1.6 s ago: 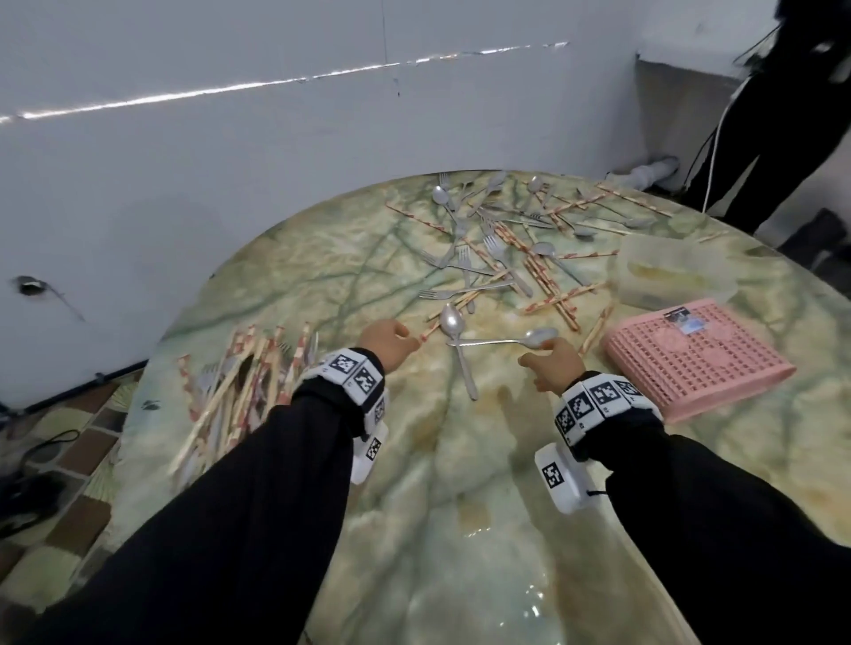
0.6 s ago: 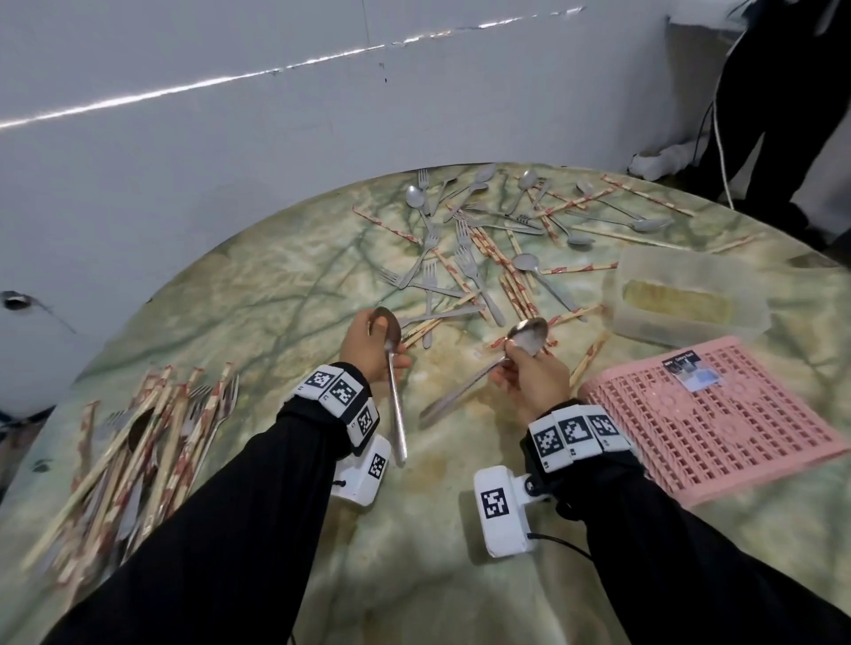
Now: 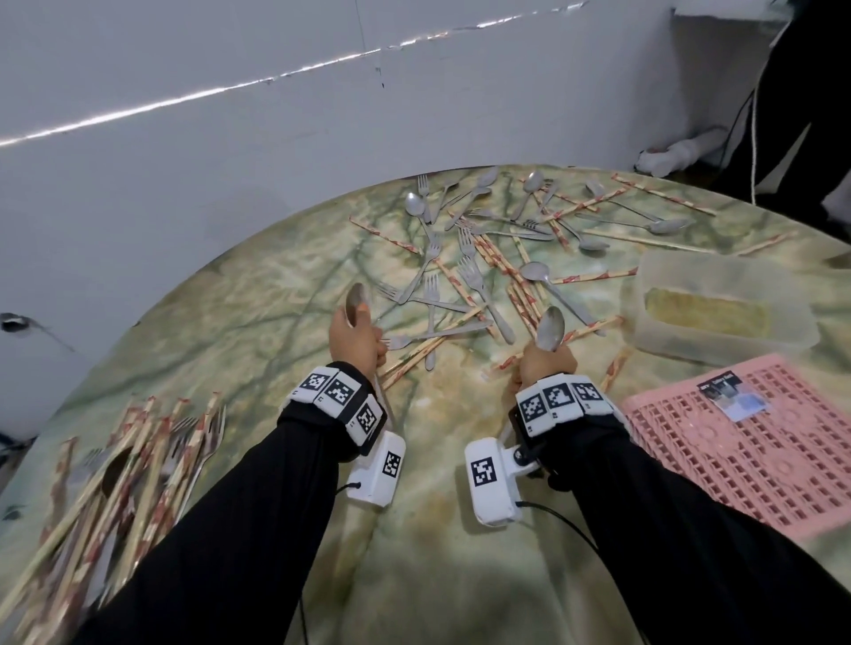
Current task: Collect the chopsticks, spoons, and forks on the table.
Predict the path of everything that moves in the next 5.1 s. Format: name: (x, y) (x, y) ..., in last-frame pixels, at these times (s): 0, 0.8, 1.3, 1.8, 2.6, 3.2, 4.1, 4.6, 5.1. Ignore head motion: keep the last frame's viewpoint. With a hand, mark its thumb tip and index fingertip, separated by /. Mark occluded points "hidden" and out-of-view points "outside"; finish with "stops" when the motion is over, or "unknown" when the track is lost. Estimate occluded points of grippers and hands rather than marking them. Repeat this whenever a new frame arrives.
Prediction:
metal spoon: (359, 319) (420, 373) (418, 387) (429, 453) (395, 373) (438, 378) (443, 394) (404, 349) (451, 328)
metal spoon: (548, 335) (547, 374) (546, 401) (543, 442) hidden hidden (495, 429) (498, 421) (501, 421)
bunch of chopsticks and forks: (428, 346) (446, 345) (451, 382) (458, 430) (409, 344) (445, 357) (441, 361) (406, 329) (446, 313)
bunch of patterned chopsticks: (613, 371) (613, 371) (589, 375) (572, 399) (542, 311) (532, 324) (497, 382) (494, 390) (497, 398)
left hand: (364, 304)/(366, 313) (441, 369)/(413, 391) (426, 396)/(417, 415) (446, 463)/(430, 477) (421, 388)/(411, 396) (448, 385)/(434, 386) (434, 398)/(419, 398) (408, 361)/(410, 358) (450, 340)/(441, 341)
right hand: (533, 342)/(530, 348) (513, 367)/(510, 379) (559, 429)/(554, 425) (547, 462)/(569, 458) (548, 371)/(554, 372) (522, 364)/(535, 368) (506, 452)/(520, 447) (494, 458)/(515, 442) (496, 449)/(520, 443)

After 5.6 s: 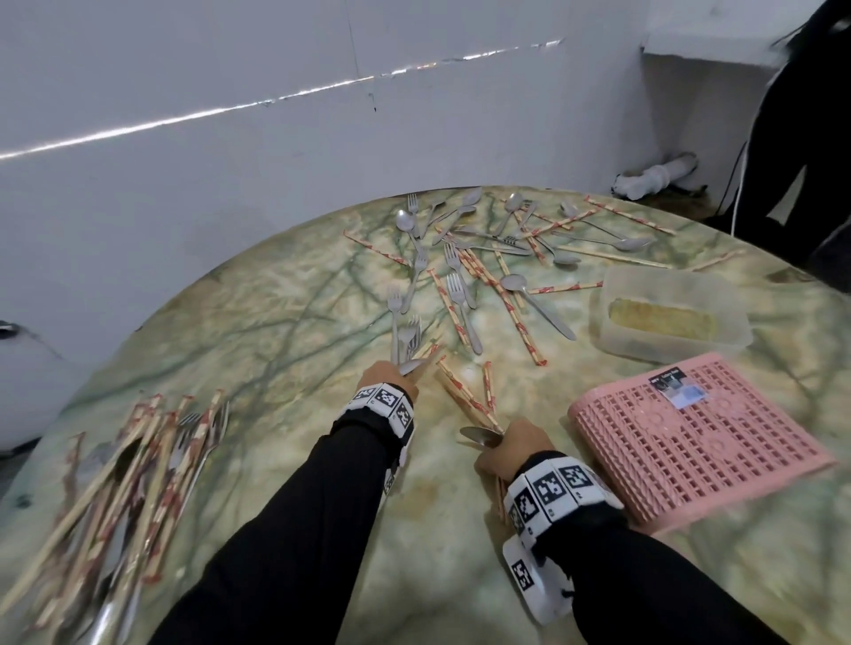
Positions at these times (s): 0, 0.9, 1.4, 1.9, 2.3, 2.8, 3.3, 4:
metal spoon: (411, 366) (314, 413) (67, 517) (13, 556) hidden hidden hidden hidden
metal spoon: (481, 436) (457, 471) (256, 541) (174, 566) (214, 524) hidden hidden hidden
bunch of chopsticks and forks: (406, 348) (335, 383) (99, 507) (35, 540) (33, 523) (67, 483) (74, 472) (77, 478)
bunch of patterned chopsticks: (479, 410) (454, 446) (260, 558) (183, 570) (224, 527) (200, 458) (169, 476) (160, 496)
pile of chopsticks and cutlery: (122, 499) (122, 499) (122, 499) (122, 499) (122, 499) (122, 499) (122, 499) (117, 528)
left hand: (407, 384)/(416, 370) (323, 442)/(324, 439) (76, 584)/(96, 558) (55, 583)/(35, 596) (47, 555)/(41, 561) (65, 510)/(71, 511) (76, 510)/(85, 489) (85, 494)/(98, 483)
right hand: (487, 461)/(499, 452) (470, 511)/(462, 524) (256, 583)/(238, 582) (183, 608)/(164, 615) (210, 562)/(208, 559) (186, 470)/(201, 472) (146, 503)/(162, 503) (153, 540)/(157, 551)

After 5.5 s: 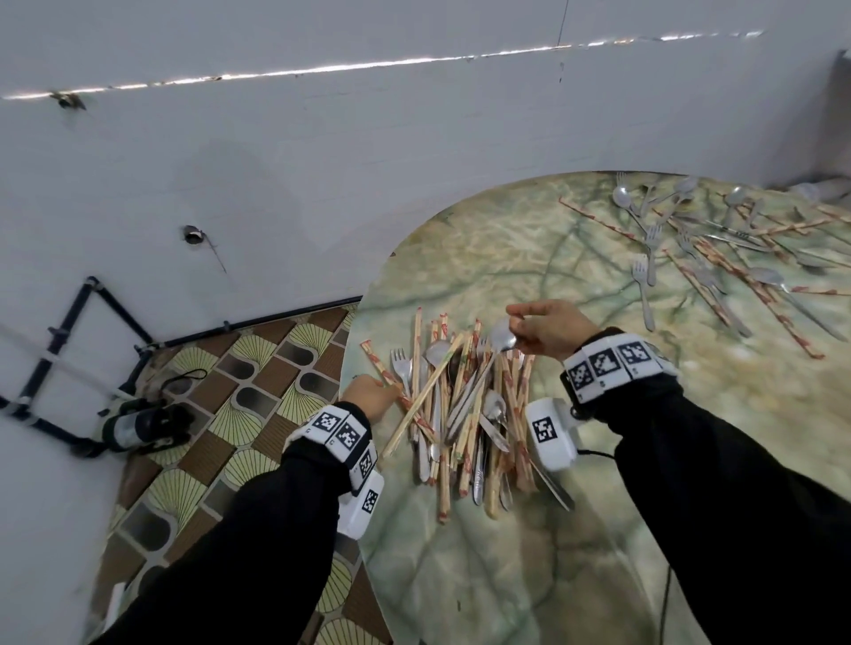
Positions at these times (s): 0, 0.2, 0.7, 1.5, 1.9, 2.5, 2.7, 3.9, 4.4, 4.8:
pile of chopsticks and cutlery: (459, 412) (462, 411) (469, 416) (471, 463) (470, 468) (468, 470) (466, 471) (453, 453) stops
left hand: (399, 387)/(395, 404) (401, 380)/(398, 389) (468, 384)/(419, 369) (478, 441)/(416, 426) (476, 446)/(421, 405) (468, 445)/(425, 394) (469, 440)/(426, 393) (712, 502)/(673, 448) (787, 523)/(737, 471) outside/(833, 509)
right hand: (509, 325)/(507, 316) (497, 343)/(517, 313) (483, 401)/(507, 383) (486, 450)/(496, 427) (501, 462)/(502, 433) (540, 475)/(547, 452) (543, 486)/(547, 462) (743, 523)/(723, 474) (832, 538)/(804, 475) outside

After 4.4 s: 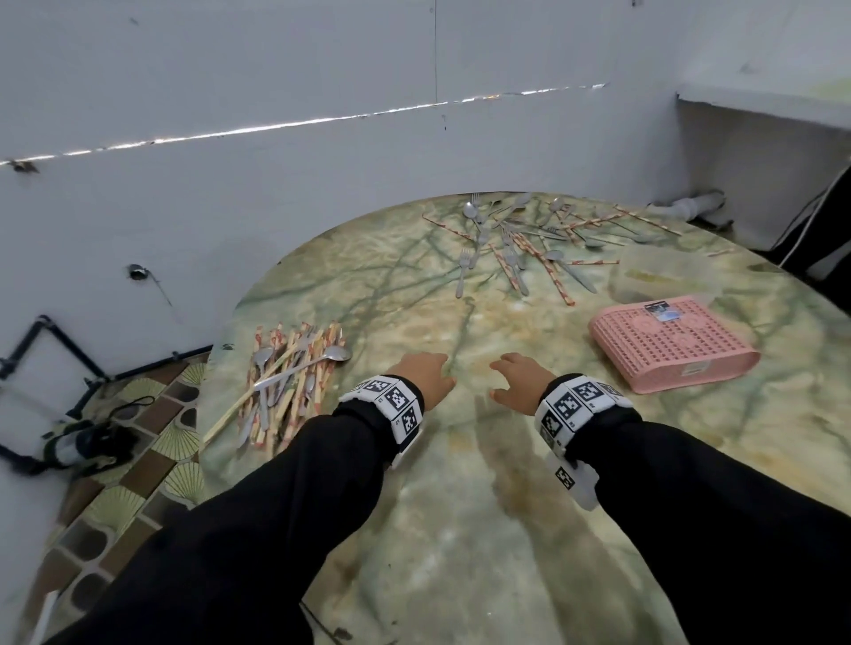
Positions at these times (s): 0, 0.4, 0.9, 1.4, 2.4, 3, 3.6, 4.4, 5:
left hand: (450, 378)/(441, 358) (520, 396)/(494, 373) (537, 395)/(510, 372) (559, 387)/(529, 367) (760, 321)/(716, 314) (792, 304)/(751, 295) (760, 269)/(725, 264) (715, 248)/(687, 256) (685, 262)/(674, 276)
right hand: (488, 389)/(491, 359) (568, 399)/(555, 371) (591, 387)/(576, 360) (623, 381)/(605, 356) (792, 316)/(753, 299) (812, 299)/(776, 284) (765, 271)/(735, 264) (718, 246)/(692, 243) (680, 246)/(662, 252)

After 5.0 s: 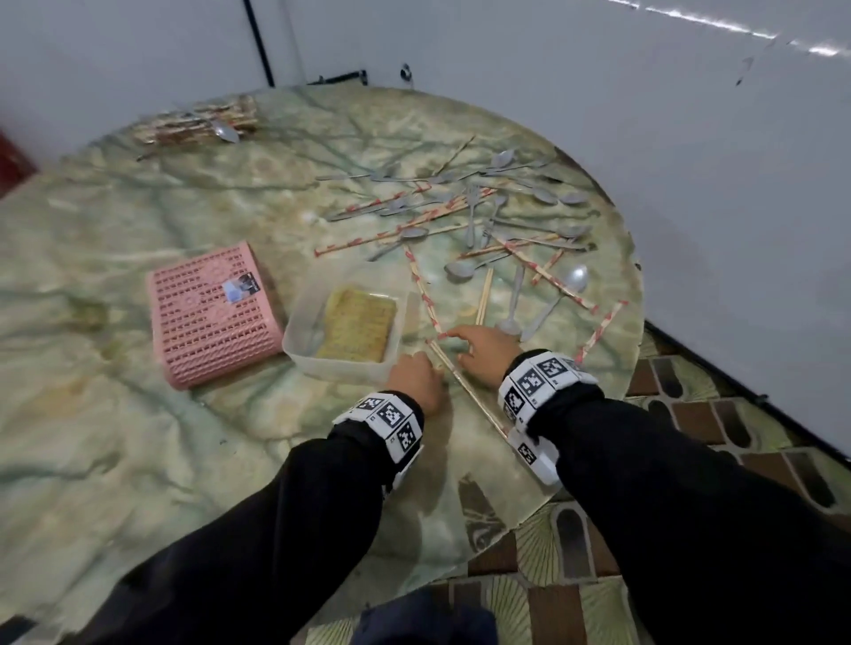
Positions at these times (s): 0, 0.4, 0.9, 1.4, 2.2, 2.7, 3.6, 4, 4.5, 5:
bunch of chopsticks and spoons: (472, 392) (478, 395) (453, 339) (500, 289) (498, 292) (507, 302) (458, 269) (435, 232) (449, 212) (494, 256)
bunch of chopsticks, spoon and fork: (423, 290) (421, 279) (436, 304) (624, 278) (607, 311) (547, 299) (540, 326) (536, 312) (571, 267) (534, 268)
left hand: (437, 370)/(422, 370) (455, 354)/(445, 360) (449, 354)/(431, 362) (492, 308)/(470, 309) (474, 319)/(460, 321) (516, 323)/(478, 330) (448, 291)/(437, 299) (437, 243)/(439, 244) (454, 225)/(442, 222) (497, 280)/(482, 292)
right hand: (462, 352)/(444, 334) (437, 319)/(425, 311) (458, 331)/(463, 314) (591, 336)/(596, 338) (588, 339)/(602, 338) (556, 309)/(551, 313) (556, 346)/(566, 332) (554, 336)/(566, 343) (587, 288)/(586, 282) (556, 264)/(548, 268)

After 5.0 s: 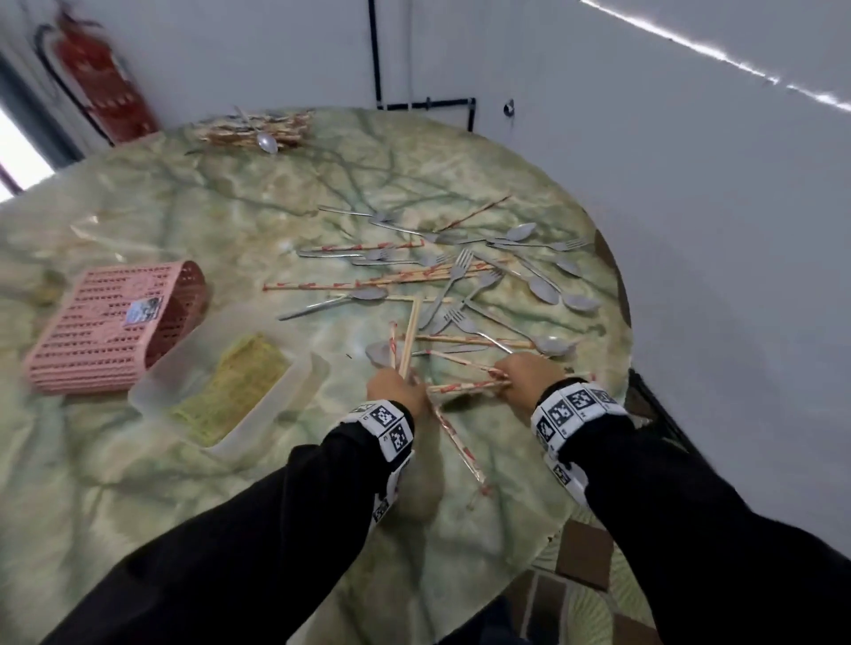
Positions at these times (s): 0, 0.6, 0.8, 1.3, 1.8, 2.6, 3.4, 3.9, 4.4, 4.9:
bunch of chopsticks and spoons: (404, 356) (384, 343) (363, 330) (357, 311) (386, 263) (460, 313) (454, 346) (463, 287) (527, 257) (529, 268)
bunch of chopsticks, spoon and fork: (476, 378) (470, 332) (481, 302) (468, 325) (539, 287) (522, 312) (518, 357) (585, 290) (590, 292) (575, 295)
left hand: (419, 379)/(404, 386) (393, 357)/(402, 363) (396, 340)/(379, 357) (383, 325)/(382, 331) (400, 244)/(399, 243) (457, 337)/(444, 329) (441, 362)/(435, 358) (471, 320)/(470, 311) (523, 278)/(516, 271) (526, 284)/(517, 273)
right hand: (500, 382)/(494, 383) (480, 346)/(474, 342) (485, 326)/(488, 314) (490, 341)/(493, 338) (536, 307)/(537, 299) (534, 332)/(531, 329) (537, 360)/(530, 355) (601, 312)/(585, 306) (605, 304)/(614, 300) (585, 296)/(573, 297)

